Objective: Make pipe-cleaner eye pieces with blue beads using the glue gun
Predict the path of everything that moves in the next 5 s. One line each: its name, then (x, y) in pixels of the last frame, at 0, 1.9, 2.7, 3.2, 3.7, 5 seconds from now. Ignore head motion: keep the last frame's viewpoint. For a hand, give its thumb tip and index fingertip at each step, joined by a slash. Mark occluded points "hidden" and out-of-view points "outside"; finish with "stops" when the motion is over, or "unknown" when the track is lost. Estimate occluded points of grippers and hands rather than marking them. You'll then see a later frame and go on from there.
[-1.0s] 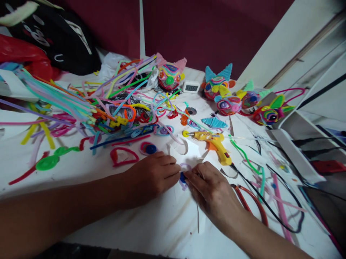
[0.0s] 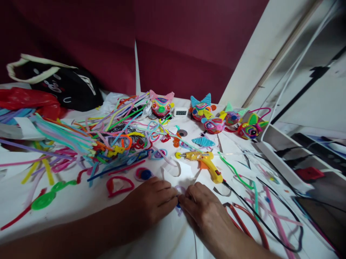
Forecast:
right hand: (182, 199)/(182, 207) (217, 202)/(207, 200) (244, 232)/(236, 223) (236, 233)/(229, 217) (238, 229)/(227, 210) (210, 169)/(216, 172)

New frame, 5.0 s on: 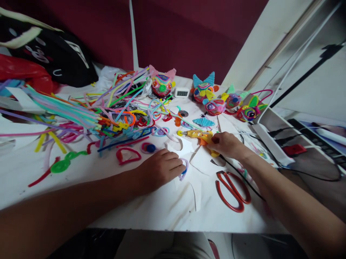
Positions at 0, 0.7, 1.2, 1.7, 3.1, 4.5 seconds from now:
yellow hot glue gun: (207, 137) (213, 133) (219, 128) (209, 120) (238, 15) (247, 151)
left hand: (181, 169)/(185, 169) (181, 170)/(183, 170) (179, 151)/(183, 150) (186, 125)/(183, 135) (182, 140)/(181, 141) (183, 170)/(187, 170)
right hand: (207, 145)/(212, 148) (214, 136)/(217, 140) (222, 137)/(226, 139) (213, 135)/(216, 137) (235, 66)/(247, 58) (241, 173)/(247, 168)

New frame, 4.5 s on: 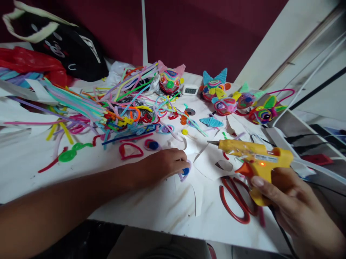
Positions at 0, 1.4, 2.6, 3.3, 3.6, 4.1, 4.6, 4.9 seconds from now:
yellow hot glue gun: (259, 158) (250, 184) (227, 189) (225, 188) (225, 188) (226, 189) stops
left hand: (185, 171)/(189, 170) (182, 168)/(180, 171) stops
right hand: (250, 181)/(257, 176) (236, 199)/(232, 194) (219, 205)/(215, 195) (218, 202)/(213, 194) (218, 203)/(212, 195) (218, 205)/(213, 192) stops

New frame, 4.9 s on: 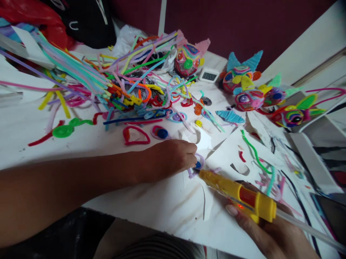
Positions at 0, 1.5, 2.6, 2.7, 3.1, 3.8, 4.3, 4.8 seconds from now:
yellow hot glue gun: (243, 197) (262, 201) (244, 132) (241, 130) (234, 125) (225, 127) (228, 127) (228, 127)
lavender pipe-cleaner loop with blue bead: (197, 165) (196, 167) (191, 164) (192, 164) (190, 164) (190, 164) (193, 163) (195, 165)
left hand: (193, 165)/(191, 166) (193, 165)/(191, 167) (190, 163)/(186, 165) (189, 162)/(186, 166) (186, 162)/(186, 165) (188, 161)/(182, 164) (192, 164)/(187, 165) unknown
right hand: (231, 212)/(226, 193) (246, 220)/(239, 207) (230, 135)/(229, 147) unknown

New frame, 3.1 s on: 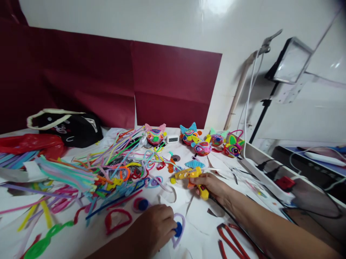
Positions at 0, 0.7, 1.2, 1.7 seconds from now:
right hand: (189, 180)/(191, 186) (196, 184)/(196, 184) (210, 235)/(194, 230) (198, 253)/(184, 231)

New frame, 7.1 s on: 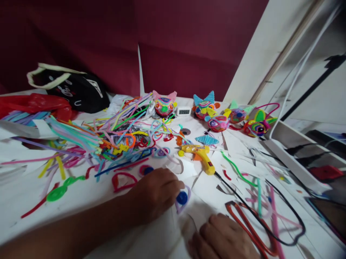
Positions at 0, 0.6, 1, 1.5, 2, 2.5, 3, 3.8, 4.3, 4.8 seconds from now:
lavender pipe-cleaner loop with blue bead: (182, 197) (182, 197) (183, 199) (184, 201) (185, 201) (184, 200) (184, 202) (182, 205) (183, 215) (183, 215)
left hand: (178, 193)/(186, 191) (179, 193)/(188, 189) (184, 203)/(191, 193) (187, 215)/(194, 194) (186, 215)/(192, 196) (186, 217)/(192, 197) (186, 218)/(191, 198) (184, 217)/(190, 199) (182, 199)/(190, 193) (179, 196)/(185, 194)
right hand: (198, 229)/(197, 243) (198, 234)/(190, 231) (198, 234)/(191, 232) (198, 233)/(191, 233) (199, 232)/(193, 235) (197, 228)/(193, 235) (199, 231)/(193, 236) (197, 252)/(189, 235) (206, 250)/(198, 238) (213, 258)/(200, 236)

